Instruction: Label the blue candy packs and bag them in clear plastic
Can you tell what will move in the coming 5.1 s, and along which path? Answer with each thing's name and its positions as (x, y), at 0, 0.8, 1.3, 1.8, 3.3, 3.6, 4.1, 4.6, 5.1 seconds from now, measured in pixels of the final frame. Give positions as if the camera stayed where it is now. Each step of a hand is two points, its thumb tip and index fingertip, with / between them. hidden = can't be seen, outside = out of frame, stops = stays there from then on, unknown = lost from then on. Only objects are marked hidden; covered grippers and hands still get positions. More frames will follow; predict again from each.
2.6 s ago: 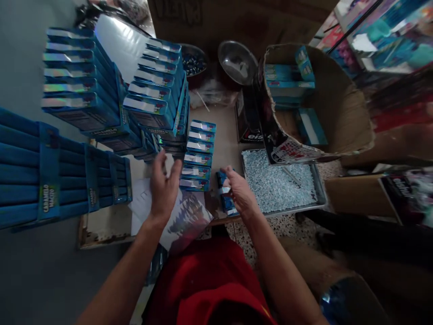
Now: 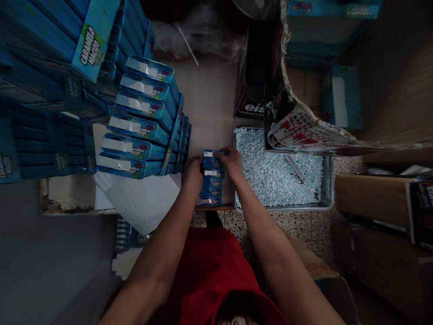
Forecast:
shiny sheet of white labels: (141, 200) (127, 192) (123, 204) (114, 219) (117, 231) (125, 215) (134, 206) (133, 208) (135, 212)
left hand: (205, 155)/(207, 155) (108, 196)/(96, 198) (102, 196)/(107, 196) (105, 210)/(105, 205) (101, 202)/(106, 204) (106, 197)/(116, 200) (100, 197)/(112, 194) (99, 197)/(109, 198) (99, 208)/(107, 201)
right hand: (217, 152)/(219, 151) (158, 198)/(157, 187) (154, 190)/(158, 176) (143, 194)/(141, 190) (156, 190)/(164, 193) (150, 188)/(155, 179) (113, 203)/(109, 192) (114, 217)/(106, 200) (106, 219)/(105, 205)

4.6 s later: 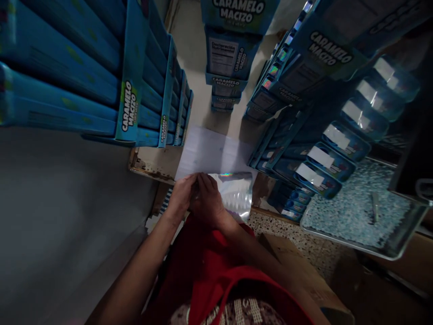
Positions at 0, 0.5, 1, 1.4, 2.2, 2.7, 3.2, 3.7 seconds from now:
white label strip: hidden hidden hidden hidden (272, 204) (267, 191) (272, 199) (270, 188)
left hand: (201, 175)/(205, 178) (197, 184)/(195, 177) (193, 185)/(195, 177) (194, 173)/(196, 167) (302, 209)/(288, 204) (292, 186)/(284, 184) (304, 196)/(293, 198) (300, 191)/(291, 191)
right hand: (198, 194)/(195, 176) (193, 194)/(193, 180) (192, 196)/(191, 188) (196, 201)/(195, 206) (323, 220)/(311, 219) (319, 204)/(308, 204) (324, 212)/(314, 212) (310, 199)/(301, 198)

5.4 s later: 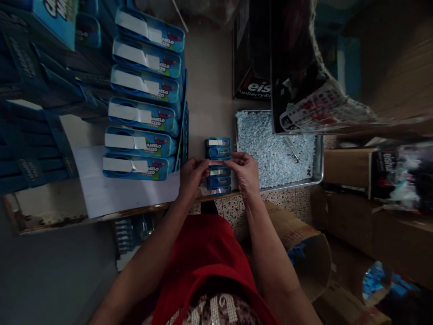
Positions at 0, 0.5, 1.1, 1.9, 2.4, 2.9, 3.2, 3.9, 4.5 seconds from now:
shiny sheet of white labels: (126, 214) (126, 214) (126, 214) (126, 214) (221, 200) (255, 274) outside (167, 317) (113, 206)
white label strip: (216, 162) (214, 153) stops
left hand: (211, 161)/(207, 164) (203, 153)/(203, 156) (210, 151)/(208, 156) (202, 218)/(201, 215) (212, 205)/(206, 202) (215, 262)/(209, 237) (193, 253)/(189, 247) (151, 253)/(157, 243) (63, 172)/(60, 162)
right hand: (224, 161)/(232, 155) (225, 152)/(230, 144) (222, 148)/(234, 145) (218, 236)/(219, 232) (221, 236)/(223, 230) (250, 234)/(247, 218) (241, 241)/(240, 223) (169, 256)/(161, 252) (184, 241)/(191, 241)

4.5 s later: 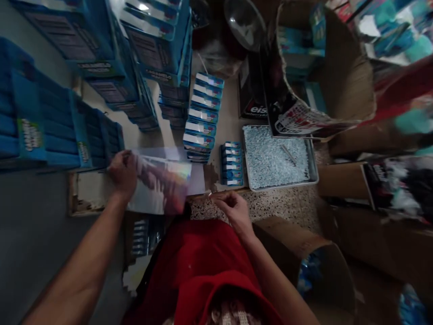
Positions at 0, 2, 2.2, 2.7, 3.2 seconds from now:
shiny sheet of white labels: (160, 184) (154, 181) (154, 181) (150, 182) (159, 205)
white label strip: (212, 195) (230, 175) (231, 176) hidden hidden
left hand: (133, 157)/(129, 152) (225, 174)/(222, 177) (228, 173)/(224, 178) unknown
right hand: (217, 201)/(222, 204) (237, 173)/(239, 175) (237, 172)/(243, 170) (172, 184)/(174, 170) (167, 197)/(169, 198)

